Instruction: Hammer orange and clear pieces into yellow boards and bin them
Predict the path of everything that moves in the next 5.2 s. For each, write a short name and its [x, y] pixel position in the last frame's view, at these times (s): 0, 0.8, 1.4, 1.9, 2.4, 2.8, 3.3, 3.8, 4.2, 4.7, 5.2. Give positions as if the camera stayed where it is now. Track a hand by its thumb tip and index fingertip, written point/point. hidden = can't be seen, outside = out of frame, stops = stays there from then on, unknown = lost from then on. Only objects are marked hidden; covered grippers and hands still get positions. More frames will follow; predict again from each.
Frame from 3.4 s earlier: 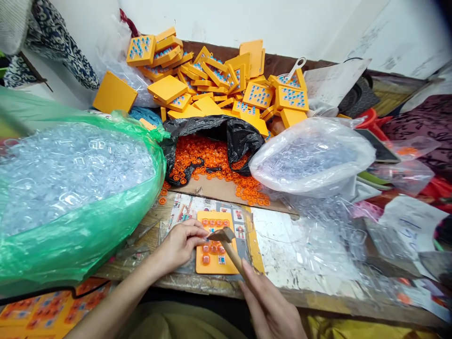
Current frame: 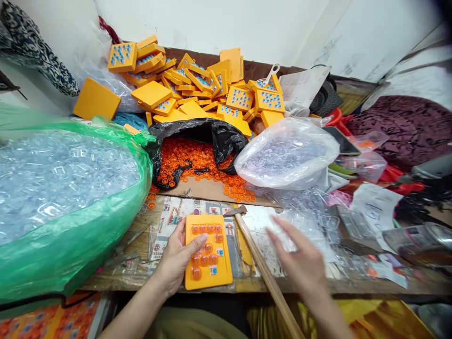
yellow board with orange buttons: [208, 250] [213, 259] [212, 258] [217, 262] [216, 256] [213, 245] [214, 243] [210, 241] [208, 237] stops
left hand: [209, 235]/[200, 219] [203, 239]/[205, 226] [210, 242]/[212, 229] [218, 248]/[214, 234] [207, 234]/[209, 227] [209, 244]/[207, 226] [223, 280]/[214, 226] [226, 275]/[210, 236] [221, 265]/[205, 234] [215, 251]/[199, 225] [216, 252]/[203, 228]
right hand: [268, 231]/[268, 216] [280, 212]/[273, 203] [225, 243]/[217, 237] [223, 243]/[231, 217] [293, 205]/[292, 204] [273, 208]/[273, 205] [234, 261]/[222, 261] [230, 267]/[216, 268] [224, 256]/[226, 226] [259, 175]/[255, 168] [262, 160]/[259, 152]

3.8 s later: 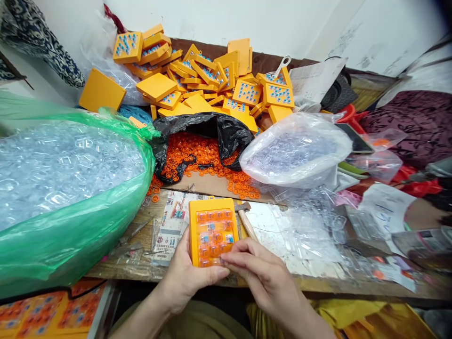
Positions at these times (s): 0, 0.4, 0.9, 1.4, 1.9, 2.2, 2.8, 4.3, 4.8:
yellow board with orange buttons: [214, 235] [212, 231] [208, 228] [210, 229] [208, 229] [206, 230] [206, 231] hidden [155, 232]
yellow board with blue pegs: hidden hidden hidden hidden hidden hidden hidden [238, 114] [247, 121]
left hand: [230, 269]/[214, 230] [225, 259]/[209, 228] [219, 245]/[203, 219] [220, 246]/[206, 222] [218, 245]/[205, 222] [218, 248]/[204, 225] [219, 250]/[202, 230] unknown
right hand: [234, 262]/[220, 261] [228, 250]/[230, 221] [266, 171]/[262, 164] [269, 155]/[267, 147] [227, 228]/[230, 230] [228, 234]/[229, 231] [222, 232]/[227, 226] [242, 106]/[248, 103] [228, 112]/[233, 108]

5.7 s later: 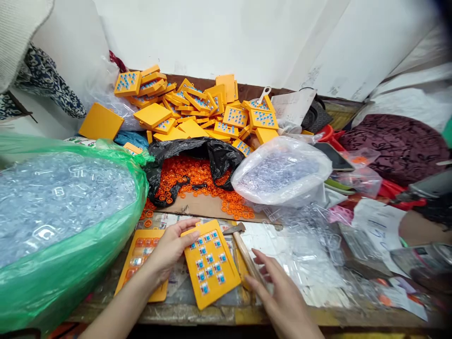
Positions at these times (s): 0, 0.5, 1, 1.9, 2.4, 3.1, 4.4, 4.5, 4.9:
wooden-handled hammer: [247, 259] [264, 262] [250, 266] [231, 251] [240, 253] [259, 263] [234, 254] [241, 255] [256, 264]
left hand: [202, 233]/[200, 222] [214, 223]/[217, 217] [217, 210]/[222, 213] [206, 236]/[211, 217] [206, 234]/[209, 215] [208, 206]/[206, 202] [210, 238]/[212, 214] [211, 236]/[212, 214] [227, 209]/[228, 210]
right hand: [249, 272]/[248, 251] [255, 263]/[253, 252] [234, 274]/[239, 262] [232, 261]/[222, 237] [238, 260]/[232, 236] [246, 263]/[254, 246] [238, 265]/[230, 244] [240, 264]/[235, 244] [251, 263]/[257, 247]

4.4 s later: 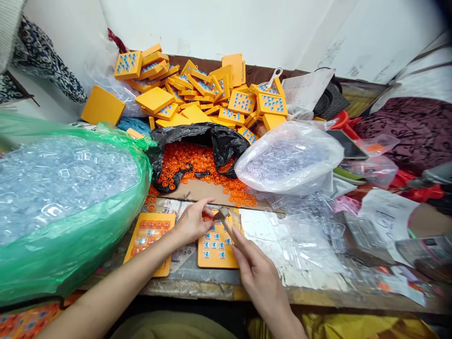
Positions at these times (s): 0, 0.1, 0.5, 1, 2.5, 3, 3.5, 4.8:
wooden-handled hammer: [234, 239] [241, 240] [257, 248] [255, 246] [260, 248] [262, 249] [266, 251] [252, 246]
left hand: [212, 222]/[214, 200] [213, 221]/[214, 200] [229, 196]/[230, 197] [218, 215]/[226, 205] [226, 222]/[232, 210] [228, 213]/[231, 203] [223, 199]/[227, 200] [220, 231]/[231, 214]
right hand: [238, 248]/[231, 228] [240, 246]/[236, 228] [251, 246]/[258, 232] [249, 247]/[252, 230] [255, 249]/[258, 230] [255, 249]/[259, 231] [258, 247]/[265, 232] [256, 264]/[252, 238]

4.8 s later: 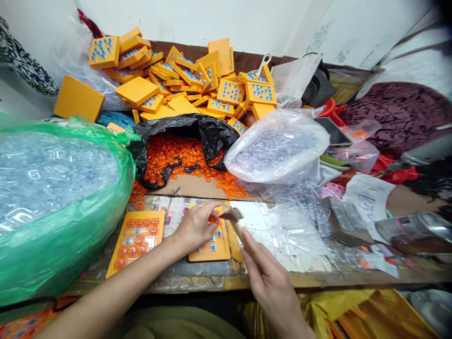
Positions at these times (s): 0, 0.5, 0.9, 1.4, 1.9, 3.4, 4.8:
wooden-handled hammer: [242, 237] [254, 244] [254, 245] [243, 252] [244, 252] hidden [229, 256]
left hand: [211, 224]/[222, 206] [205, 186]/[211, 185] [210, 190]/[213, 189] [207, 230]/[210, 217] [209, 232]/[211, 215] [209, 189]/[215, 189] [197, 236]/[201, 220]
right hand: [246, 255]/[241, 229] [246, 245]/[255, 226] [246, 245]/[255, 227] [241, 261]/[239, 236] [241, 262]/[235, 236] unknown

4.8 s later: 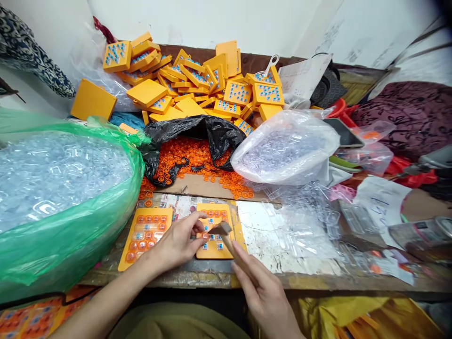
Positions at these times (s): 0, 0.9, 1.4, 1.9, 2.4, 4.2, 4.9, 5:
wooden-handled hammer: [235, 254] [254, 248] [250, 259] [250, 255] [260, 248] [261, 245] [254, 257] [253, 259]
left hand: [203, 234]/[208, 219] [208, 195]/[214, 192] [211, 238]/[217, 216] [204, 219]/[206, 204] [183, 187]/[186, 183] [207, 184]/[212, 182] [206, 223]/[214, 209] [203, 241]/[212, 225]
right hand: [238, 265]/[231, 241] [250, 251]/[254, 230] [249, 271]/[250, 246] [246, 261]/[242, 239] [252, 249]/[258, 230] [254, 245]/[263, 226] unknown

